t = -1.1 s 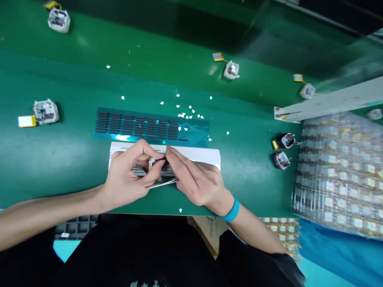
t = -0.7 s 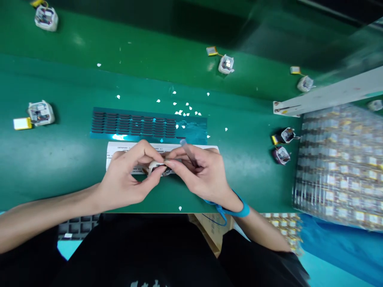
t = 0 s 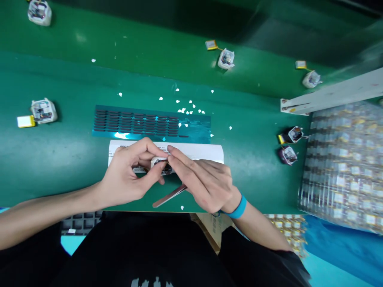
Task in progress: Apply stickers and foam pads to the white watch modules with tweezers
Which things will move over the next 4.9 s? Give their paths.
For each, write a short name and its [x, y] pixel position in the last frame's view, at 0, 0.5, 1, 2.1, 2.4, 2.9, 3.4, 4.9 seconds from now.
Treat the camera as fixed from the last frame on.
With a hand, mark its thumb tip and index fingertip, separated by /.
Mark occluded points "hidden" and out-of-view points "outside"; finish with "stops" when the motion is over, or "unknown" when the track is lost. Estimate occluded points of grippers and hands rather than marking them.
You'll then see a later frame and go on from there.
white watch module with battery: [160, 165] [161, 167] [163, 166] [165, 165] [160, 163] [162, 162] [166, 171] [170, 180]
metal tweezers: [174, 194] [190, 158] [196, 148] [223, 141] [208, 140] [200, 144] [225, 133] [204, 147]
left hand: [166, 164]/[167, 162] [165, 165]/[161, 166] [170, 171]/[170, 160] [169, 165]/[171, 163] [163, 161]/[168, 161] [165, 160]/[171, 160] [169, 169]/[179, 169] [173, 187]/[185, 184]
right hand: [179, 175]/[162, 161] [170, 162]/[166, 157] [167, 163]/[172, 159] [201, 140]/[179, 158] [195, 135]/[193, 159] [182, 145]/[185, 159] [215, 127]/[201, 145] [188, 146]/[182, 163]

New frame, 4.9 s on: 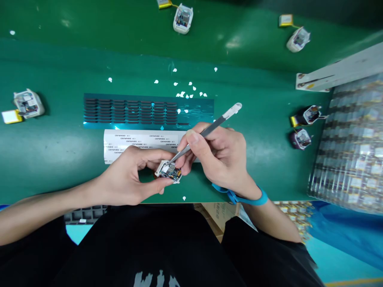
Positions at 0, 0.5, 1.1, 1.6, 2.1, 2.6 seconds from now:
white watch module with battery: [169, 171] [168, 169] [166, 153] [168, 148] [120, 88] [145, 116]
metal tweezers: [205, 132] [244, 107] [226, 113] [213, 127] [242, 135] [214, 182]
black foam pad strip: [183, 124] [183, 124] [183, 124] [184, 125] [202, 92] hidden
left hand: [173, 179]/[185, 176] [167, 166]/[180, 165] [162, 147]/[168, 148] [166, 141]/[169, 144] [127, 90]/[128, 99] [150, 119]/[142, 127]
right hand: [186, 132]/[181, 152] [219, 104]/[205, 118] [208, 117]/[200, 129] [198, 124]/[188, 126] [217, 121]/[203, 108] [191, 158]/[170, 154]

